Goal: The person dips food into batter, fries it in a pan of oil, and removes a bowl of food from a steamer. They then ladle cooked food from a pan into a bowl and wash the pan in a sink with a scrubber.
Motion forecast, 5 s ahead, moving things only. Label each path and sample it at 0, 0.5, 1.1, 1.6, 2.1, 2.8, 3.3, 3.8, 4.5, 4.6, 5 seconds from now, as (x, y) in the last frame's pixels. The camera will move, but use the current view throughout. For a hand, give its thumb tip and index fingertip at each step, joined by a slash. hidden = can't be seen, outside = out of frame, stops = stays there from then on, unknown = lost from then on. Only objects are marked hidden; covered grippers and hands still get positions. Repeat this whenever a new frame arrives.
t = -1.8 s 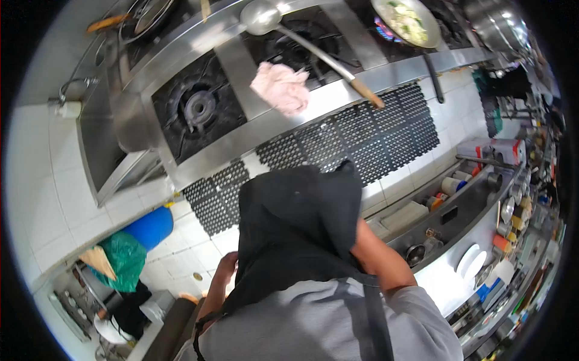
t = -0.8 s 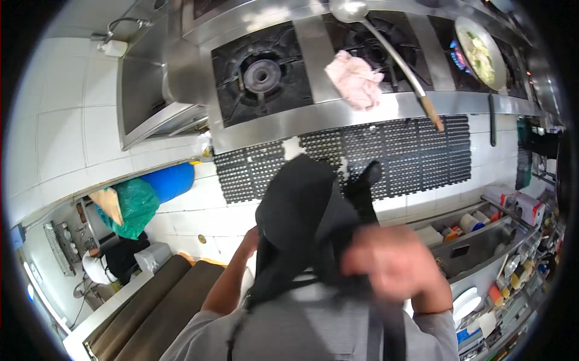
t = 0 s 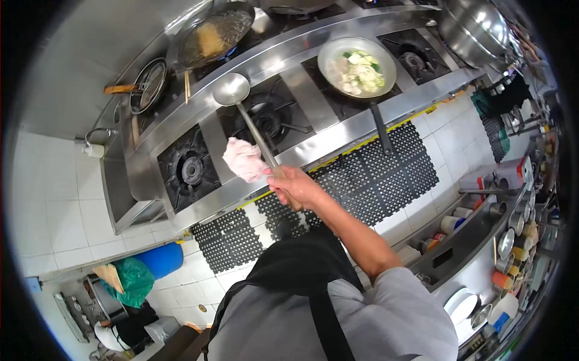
long steel ladle with wooden handle: (255, 135) (372, 107) (373, 95) (374, 95) (360, 85) (368, 90) (306, 106) (315, 109) stops
fine mesh skimmer with metal handle: (149, 86) (149, 86) (149, 86) (149, 86) (149, 86) (149, 86) (149, 86) (149, 86) (153, 96) (144, 95) (101, 87)
left hand: (236, 289)/(236, 287) (238, 252)/(240, 251) (233, 230)/(236, 230) (234, 229)/(237, 230) (236, 236)/(239, 235) (241, 258)/(245, 260) (204, 219)/(210, 219) (117, 116)/(121, 115) (112, 99)/(116, 100) (101, 104)/(106, 104) (107, 92)/(107, 99)
right hand: (271, 180)/(269, 176) (374, 187)/(384, 162) (375, 159)/(384, 143) (376, 156)/(382, 143) (370, 146)/(377, 129) (377, 180)/(387, 156) (321, 162)/(325, 142) (344, 171)/(354, 159) (341, 235)/(347, 234) (332, 216)/(338, 214) (157, 105)/(163, 106)

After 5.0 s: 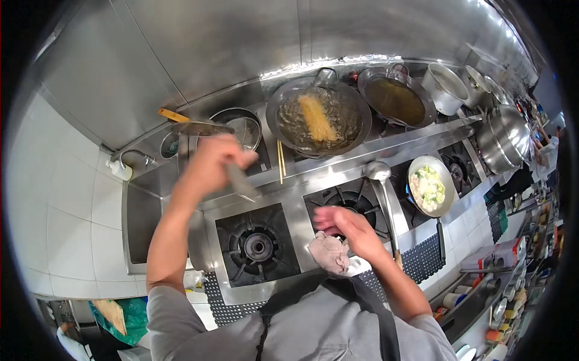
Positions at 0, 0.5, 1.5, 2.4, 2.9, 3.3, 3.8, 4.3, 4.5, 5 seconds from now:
fine mesh skimmer with metal handle: (206, 131) (301, 100) (344, 121) (342, 108) (340, 116) (327, 102) (243, 103) (234, 95) (242, 99) (248, 93)
thin fried noodle stick: hidden hidden hidden hidden hidden (306, 102) (264, 117) (229, 131) stops
left hand: (241, 159)/(234, 166) (331, 213)/(343, 192) (284, 282)/(285, 273) (286, 280)/(287, 272) (282, 280)/(284, 271) stops
right hand: (334, 219)/(322, 213) (342, 210)/(341, 199) (367, 165)/(363, 162) (355, 159)/(353, 152) (361, 161)/(358, 160) (352, 149)/(350, 148) (267, 157)/(266, 152) (263, 156)/(262, 142) (266, 159)/(263, 150) (283, 149)/(278, 146)

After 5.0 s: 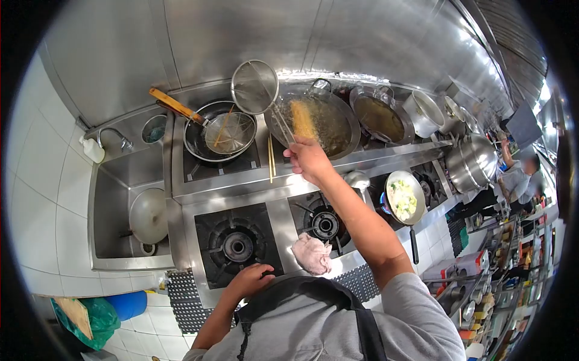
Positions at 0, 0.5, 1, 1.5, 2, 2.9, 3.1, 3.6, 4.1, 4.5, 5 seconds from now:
fine mesh skimmer with metal handle: (255, 88) (268, 94) (319, 107) (315, 103) (305, 114) (327, 113) (327, 116) (332, 112) (313, 117) (319, 108) (312, 122)
golden breaded stick: (303, 119) (303, 119) (303, 119) (303, 119) (310, 124) (311, 124) (311, 129) (311, 129) (311, 129) (311, 129) hidden
golden breaded stick: (308, 119) (308, 119) (308, 119) (308, 119) (317, 123) (318, 127) (319, 128) (327, 135) (327, 135) (327, 135) hidden
left hand: (272, 279)/(272, 270) (266, 279)/(265, 272) (269, 279)/(268, 271) (265, 281)/(263, 273) (271, 278)/(270, 272) (264, 281)/(262, 275) (270, 278)/(269, 270) (280, 260)/(281, 254) (295, 147)/(289, 154) (288, 135)/(283, 133) (270, 111)/(269, 106)
right hand: (291, 146)/(286, 142) (307, 149)/(310, 149) (370, 154)/(370, 149) (361, 150)/(361, 145) (349, 159)/(349, 155) (370, 162)/(370, 158) (366, 165)/(366, 162) (338, 159)/(335, 156) (290, 160)/(287, 156) (304, 235)/(295, 228) (353, 274)/(350, 273)

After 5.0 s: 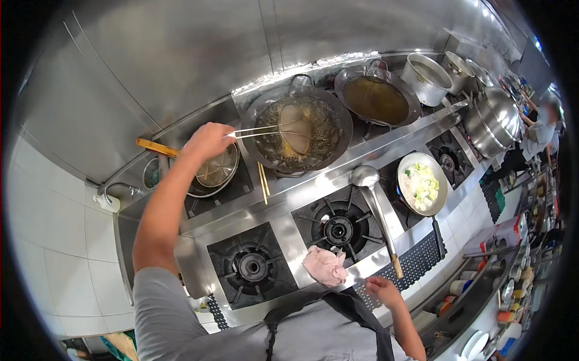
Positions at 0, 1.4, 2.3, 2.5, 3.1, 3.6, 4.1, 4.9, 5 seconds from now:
fine mesh skimmer with metal handle: (292, 130) (269, 124) (272, 128) stops
left hand: (233, 140)/(233, 133) (204, 117)/(206, 112) (211, 120)/(207, 109) (211, 121)/(205, 108) (209, 139)/(199, 121) (207, 145)/(209, 146) (229, 114)/(229, 119) (225, 111)/(222, 114) (224, 111)/(222, 114)
right hand: (367, 284)/(365, 282) (375, 301)/(375, 300) (371, 304)/(374, 303) (371, 303)/(374, 301) (376, 305)/(379, 302) (389, 328)/(389, 326) (384, 336)/(383, 332) (382, 338)/(381, 334) (382, 341)/(381, 336)

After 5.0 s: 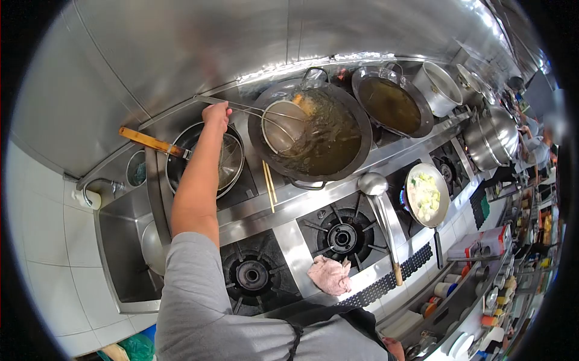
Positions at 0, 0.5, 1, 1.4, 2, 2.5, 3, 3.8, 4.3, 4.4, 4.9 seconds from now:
metal bowl of yellow batter: hidden hidden outside outside outside (416, 345) (380, 316) (333, 287) (326, 286) (330, 286) (336, 285)
long batter-coated piece of food: hidden hidden outside outside outside (418, 343) (375, 307) hidden hidden hidden hidden
left hand: (226, 101)/(224, 104) (216, 104)/(219, 102) (313, 274)/(316, 276) (366, 311)/(364, 311) (374, 353)/(372, 351) (410, 342)/(414, 332) (365, 316)/(368, 299) (307, 282)/(318, 269) (301, 282)/(302, 264) (305, 282)/(306, 266) (315, 281)/(313, 264)
right hand: (382, 344)/(381, 340) (373, 347)/(373, 343) (389, 345)/(387, 343) outside outside outside (372, 322)/(374, 317) (328, 296)/(328, 288) (321, 304)/(319, 293) (322, 300)/(318, 285) (324, 292)/(326, 282)

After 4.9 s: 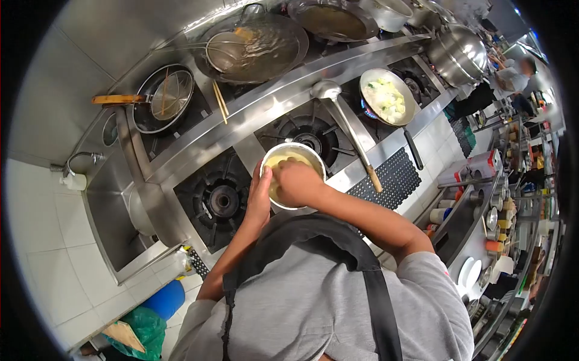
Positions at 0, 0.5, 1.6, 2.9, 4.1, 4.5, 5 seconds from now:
metal bowl of yellow batter: (292, 175) (283, 167) (281, 121) (275, 91) (224, 160) (229, 166) (232, 167)
long batter-coated piece of food: hidden hidden (271, 119) (249, 41) (254, 38) (254, 54) (259, 62)
left hand: (264, 168)/(266, 159) (257, 162)/(258, 154) (252, 117)/(260, 119) (246, 87)/(263, 91) (196, 167)/(213, 159) (203, 173)/(217, 166) (206, 174)/(220, 167)
right hand: (282, 185)/(282, 176) (289, 179)/(291, 172) (284, 98)/(280, 91) (261, 11)/(254, 12) (265, 20)/(261, 20) (267, 60)/(265, 58) (274, 71)/(272, 73)

